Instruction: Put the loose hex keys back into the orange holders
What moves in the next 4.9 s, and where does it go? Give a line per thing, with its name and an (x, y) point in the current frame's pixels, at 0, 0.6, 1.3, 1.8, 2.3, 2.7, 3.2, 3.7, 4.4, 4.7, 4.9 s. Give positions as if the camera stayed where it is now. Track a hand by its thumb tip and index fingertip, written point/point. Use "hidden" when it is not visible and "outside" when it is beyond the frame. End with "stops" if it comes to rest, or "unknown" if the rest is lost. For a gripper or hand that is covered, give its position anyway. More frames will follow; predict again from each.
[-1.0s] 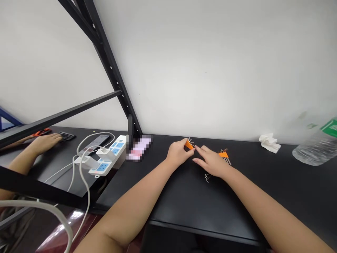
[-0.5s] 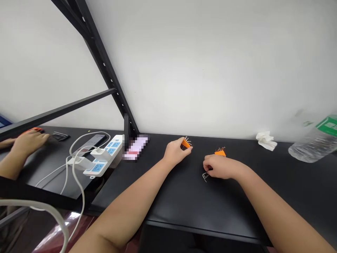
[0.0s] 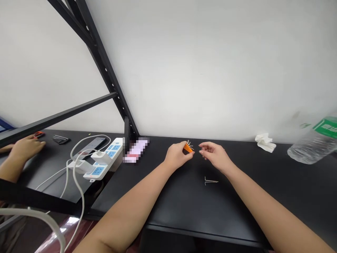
orange hex key holder: (188, 148) (190, 150) (193, 154) (191, 152) (189, 149) (189, 150) (191, 150) (191, 150) (191, 150) (190, 150) (188, 148)
silver hex key: (202, 150) (196, 150) (197, 152) (195, 151) hidden hidden hidden hidden hidden hidden hidden
small silver hex key: (210, 181) (210, 181) (210, 181) (210, 181) (210, 181) (199, 174) (197, 150) (196, 149) (196, 149) (195, 148) hidden
left hand: (192, 152)/(187, 150) (194, 154)/(190, 152) (197, 160)/(193, 156) (196, 157)/(193, 154) (194, 154)/(190, 153) (194, 155)/(191, 152) (195, 157)/(194, 149) (196, 156)/(194, 150) (195, 156)/(193, 152) (194, 155)/(192, 152) (193, 153)/(190, 149)
right hand: (200, 152)/(199, 149) (197, 149)/(196, 148) (198, 155)/(195, 156) (200, 154)/(193, 154) (219, 179)/(217, 180) (208, 177)/(207, 180) (197, 151)/(198, 147) (197, 150)/(196, 148) (199, 150)/(195, 148) (199, 152)/(193, 144) (196, 153)/(193, 140)

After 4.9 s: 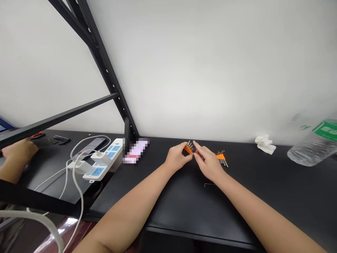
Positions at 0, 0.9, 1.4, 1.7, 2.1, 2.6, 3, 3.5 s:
thin silver hex key: (210, 184) (210, 184) (201, 159) (197, 152) (196, 150) (195, 150) hidden hidden
left hand: (193, 154)/(190, 150) (190, 149)/(187, 143) (190, 151)/(188, 143) (194, 153)/(191, 147) (196, 153)/(191, 150) (196, 153)/(191, 151) (193, 152)/(190, 150) (191, 154)/(187, 151)
right hand: (197, 154)/(193, 141) (215, 184)/(211, 182) (200, 159)/(196, 153) (200, 150)/(199, 146) (199, 150)/(197, 147) (198, 150)/(196, 147) (193, 155)/(188, 148) (271, 148)/(269, 148)

